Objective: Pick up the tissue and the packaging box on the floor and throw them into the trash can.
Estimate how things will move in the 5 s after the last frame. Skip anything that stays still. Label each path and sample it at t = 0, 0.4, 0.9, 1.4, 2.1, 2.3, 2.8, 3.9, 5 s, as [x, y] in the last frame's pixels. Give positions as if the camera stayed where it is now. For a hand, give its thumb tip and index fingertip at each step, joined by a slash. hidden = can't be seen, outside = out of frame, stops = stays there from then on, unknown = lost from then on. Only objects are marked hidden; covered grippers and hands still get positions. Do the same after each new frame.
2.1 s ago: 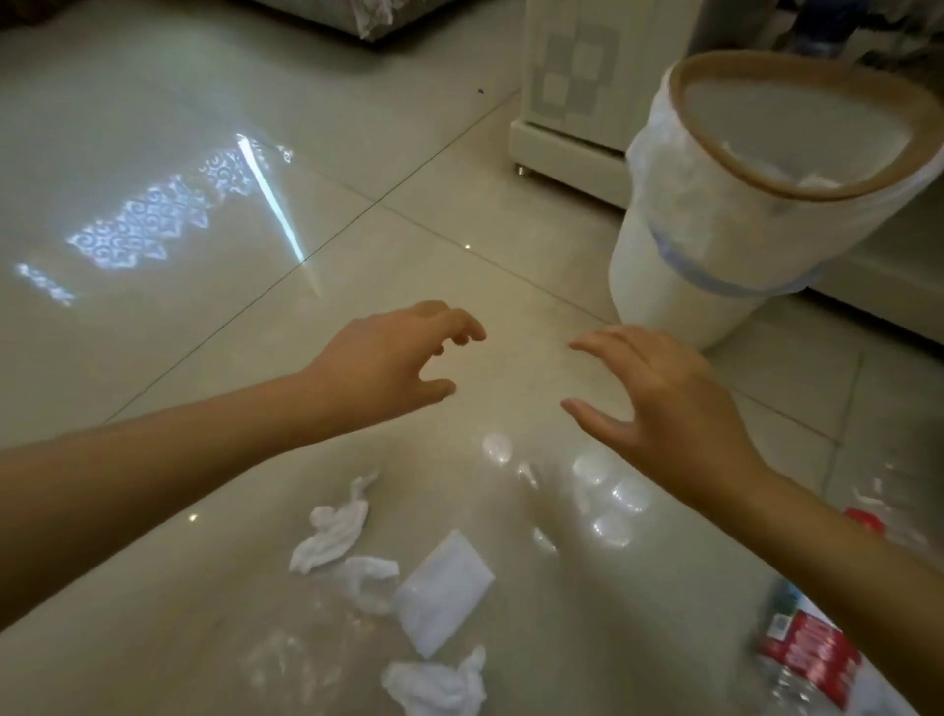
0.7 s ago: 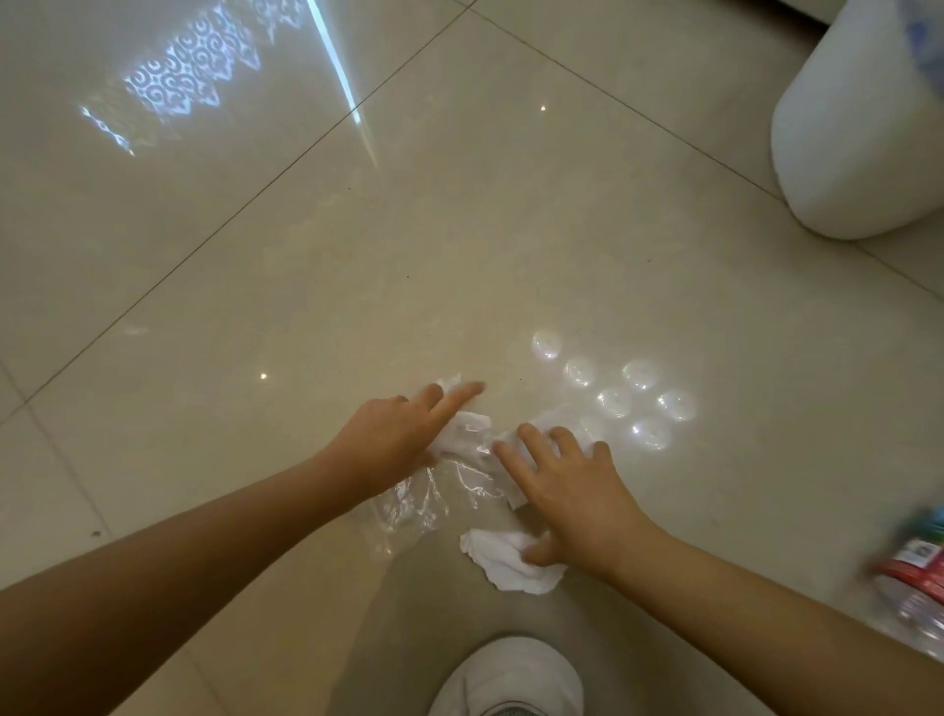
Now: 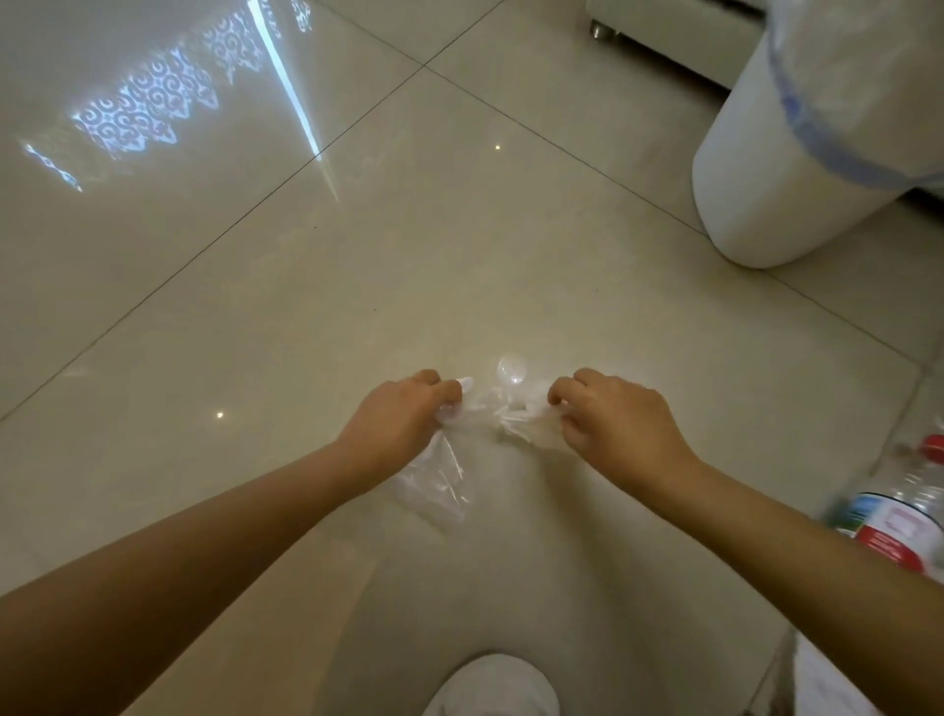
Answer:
tissue with clear plastic wrap: [440, 440] [507, 366] outside outside outside hidden hidden hidden hidden
crumpled white tissues: [537, 422] [643, 339] outside outside outside hidden hidden hidden hidden
left hand: [436, 413]/[451, 404] [496, 348]/[511, 341] outside outside outside outside [487, 357]/[494, 312] [863, 585]/[859, 573] [920, 664]/outside
right hand: [568, 409]/[555, 398] [674, 327]/[659, 312] outside outside outside outside [595, 359]/[590, 296] [907, 662]/[936, 590] outside

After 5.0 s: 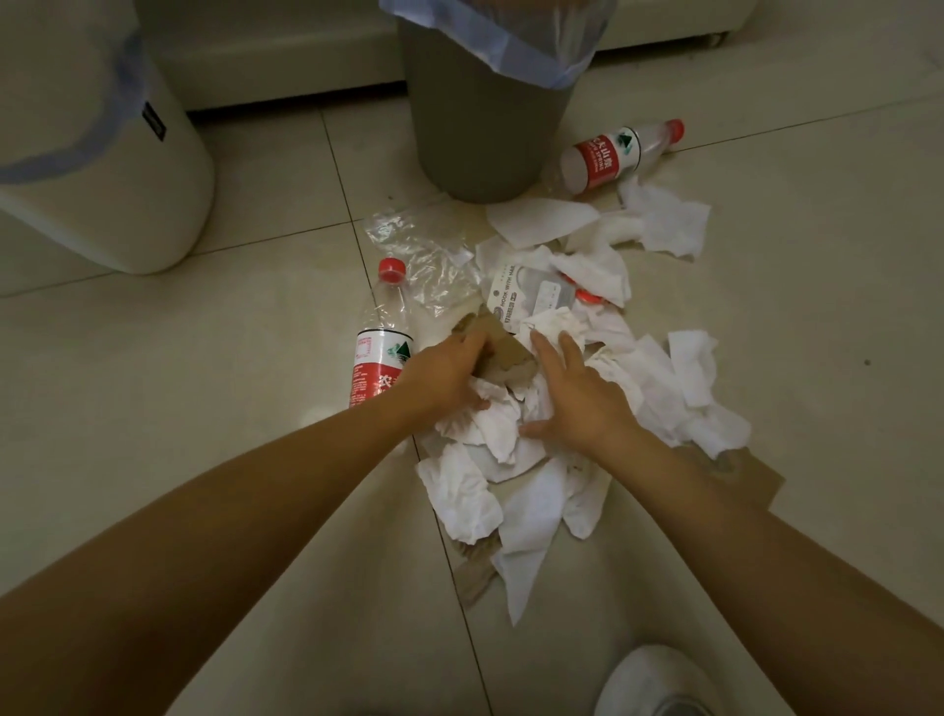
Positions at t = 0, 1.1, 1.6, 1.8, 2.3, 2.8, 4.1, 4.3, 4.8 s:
wad of tissues and cardboard: [504, 376] [493, 323] [243, 161] [11, 32] outside outside stops
plastic water bottle with red label: [381, 363] [381, 363] [381, 363] [381, 363] [381, 363] [381, 363] [381, 363] [347, 361] [282, 304]
white tissue with clear plastic bag: hidden [455, 421] [455, 421] [455, 421] hidden hidden [483, 404] [475, 355] [448, 315]
printed packaging box with tissue: [528, 292] [528, 292] [528, 292] [528, 292] hidden hidden [522, 320] [530, 321] [514, 324]
left hand: [488, 405]/[486, 347] [437, 291]/[442, 252] [137, 133]/[122, 95] outside outside outside [472, 416]/[484, 365] [454, 359]/[463, 338] [447, 336]/[436, 268]
right hand: [517, 428]/[535, 327] [517, 305]/[521, 300] [241, 116]/[245, 98] outside outside outside [529, 376]/[535, 337] [535, 379]/[551, 319] [518, 365]/[520, 295]

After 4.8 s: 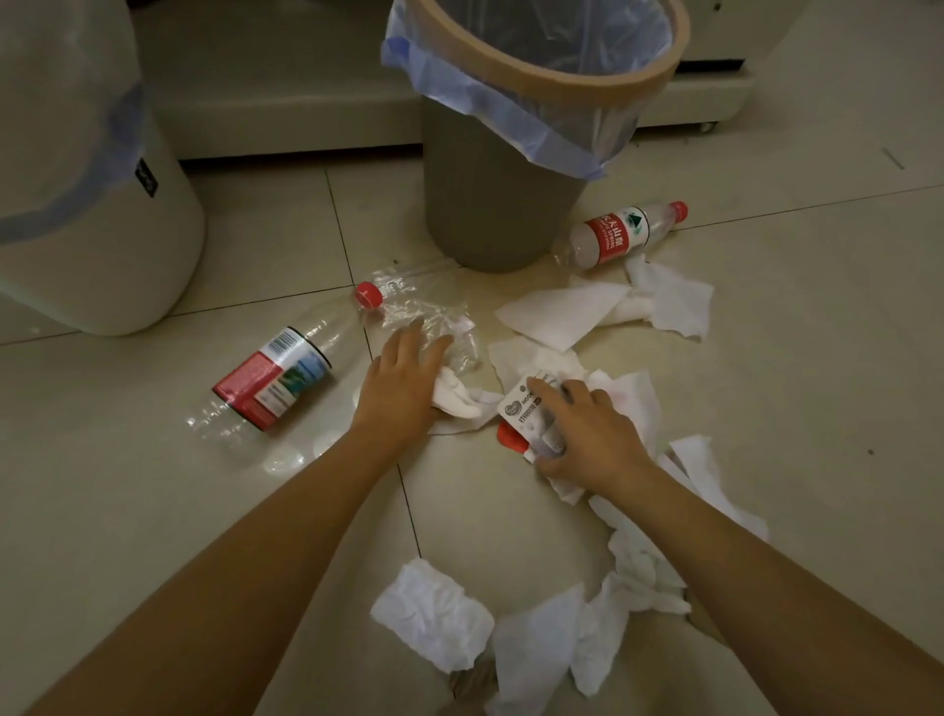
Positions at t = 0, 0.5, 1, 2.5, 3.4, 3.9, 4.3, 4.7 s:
plastic water bottle with red label: [274, 378] [235, 334] stops
white tissue with clear plastic bag: [460, 399] [445, 378] [359, 344] hidden outside outside hidden hidden
printed packaging box with tissue: [534, 415] [535, 397] [489, 367] hidden outside outside stops
left hand: [453, 414]/[445, 341] [422, 385]/[432, 364] [357, 352]/[368, 329] outside outside outside outside [58, 138]/outside
right hand: [530, 450]/[534, 374] [562, 413]/[541, 375] [513, 394]/[512, 386] outside outside outside outside [73, 135]/[51, 5]

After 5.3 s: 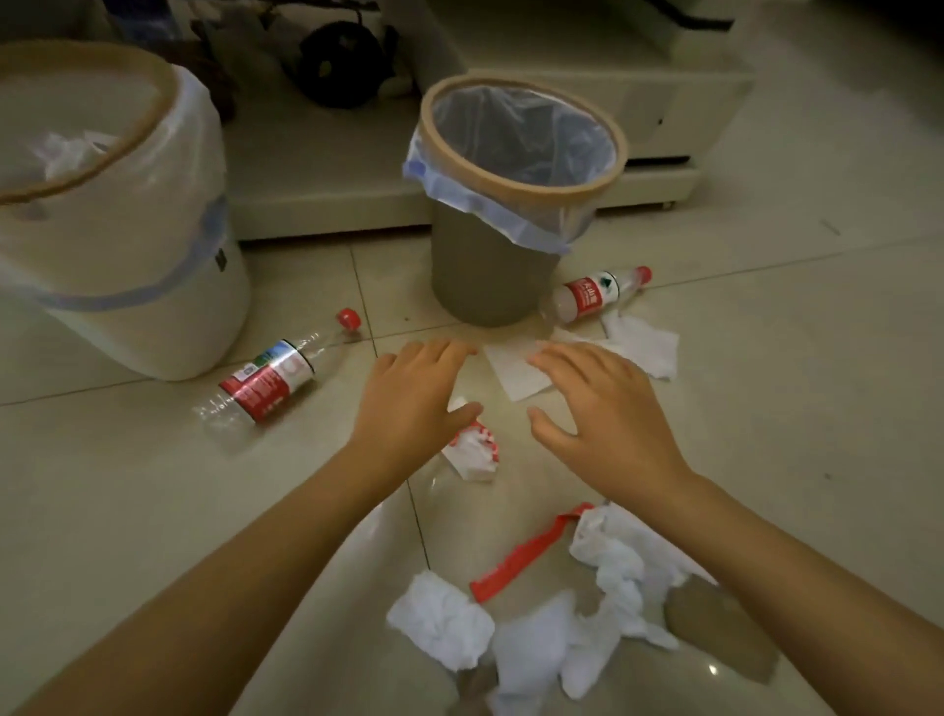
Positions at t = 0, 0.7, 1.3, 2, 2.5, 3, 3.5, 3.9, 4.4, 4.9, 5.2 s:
tissue with red wrapper scrap: [472, 446] [473, 443] [500, 428] [492, 419] [495, 414] [518, 421] [424, 397] [217, 372] outside outside [14, 121]
flat white tissue sheet: [519, 366] [519, 366] [519, 366] [519, 370] [567, 361] [559, 381] [486, 375] [294, 339] outside outside [51, 103]
square white tissue: [646, 345] [646, 345] [646, 345] [646, 345] [642, 335] [615, 355] [496, 339] [310, 280] outside outside hidden
left hand: [485, 398]/[475, 340] [494, 454]/[433, 379] [494, 420]/[504, 381] [487, 400]/[491, 377] [497, 404]/[496, 371] [525, 405]/[523, 382] [422, 385]/[427, 349] [212, 363]/[228, 342] outside outside [41, 135]/outside
right hand: [535, 408]/[533, 363] [539, 440]/[540, 402] [545, 389]/[559, 352] [548, 375]/[555, 363] [607, 368]/[609, 353] [596, 385]/[593, 373] [507, 397]/[500, 358] [336, 357]/[327, 320] [30, 123]/outside outside [78, 181]/[60, 105]

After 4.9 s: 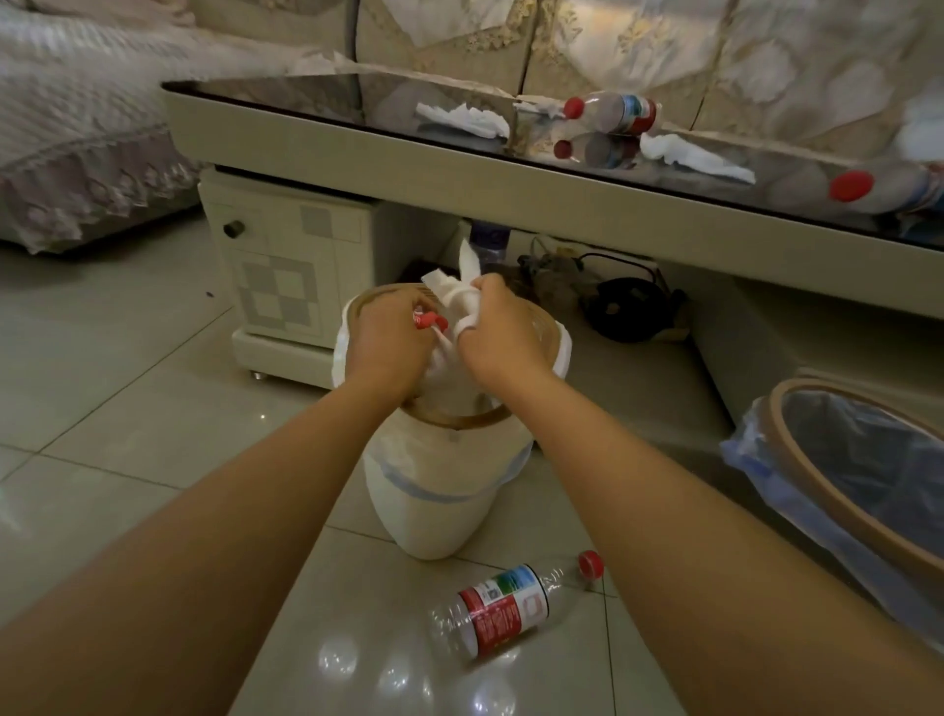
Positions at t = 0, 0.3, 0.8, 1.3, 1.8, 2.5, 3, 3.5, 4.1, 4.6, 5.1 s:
tissue with red wrapper scrap: [431, 322] [453, 348] [438, 377] stops
flat white tissue sheet: [459, 303] [474, 337] [471, 357] stops
left hand: [429, 316]/[434, 310] [459, 358]/[450, 303] [468, 336]/[457, 313] [552, 439]/[528, 385] outside/[721, 660] outside outside outside outside outside outside
right hand: [463, 318]/[469, 286] [459, 389]/[469, 332] [467, 360]/[473, 321] [572, 477]/[581, 402] outside/[783, 715] outside outside outside outside outside outside

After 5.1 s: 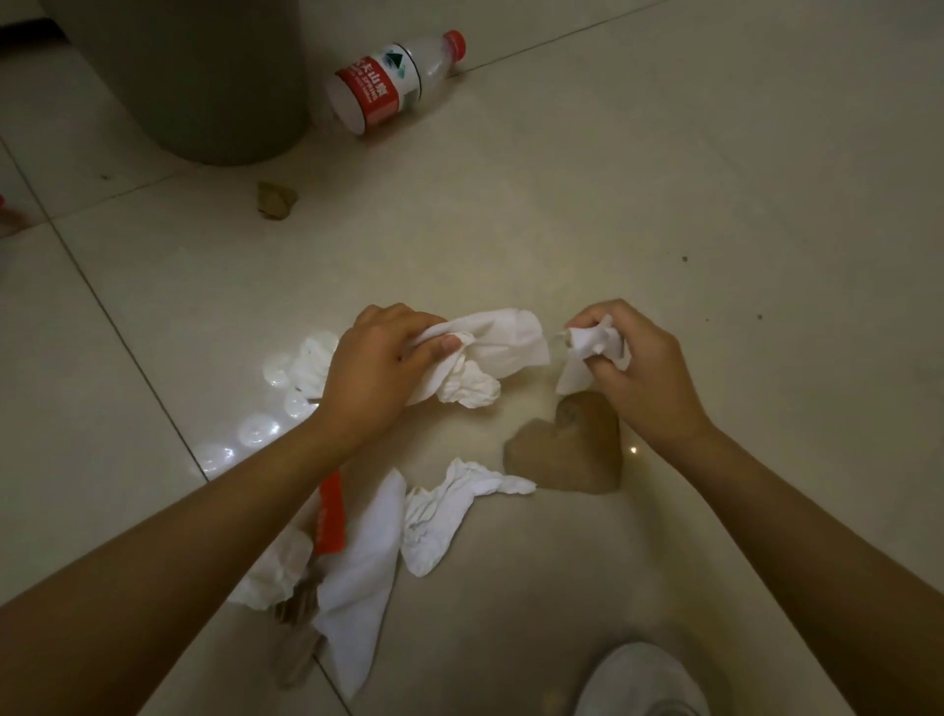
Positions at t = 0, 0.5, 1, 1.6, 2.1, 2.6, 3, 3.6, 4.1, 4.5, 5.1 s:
white tissues with red strip: [472, 351] [336, 279] outside hidden hidden hidden hidden hidden hidden hidden hidden
narrow folded white tissue: [592, 351] [389, 320] hidden hidden hidden hidden hidden hidden hidden hidden hidden
crumpled white tissue: [274, 568] [274, 568] [274, 568] [274, 568] [274, 568] [274, 568] [274, 568] [274, 568] [274, 568] [266, 554] [249, 354]
left hand: [451, 331]/[455, 332] [302, 260]/[310, 263] outside unknown
right hand: [584, 346]/[577, 331] [417, 312]/[426, 219] outside unknown

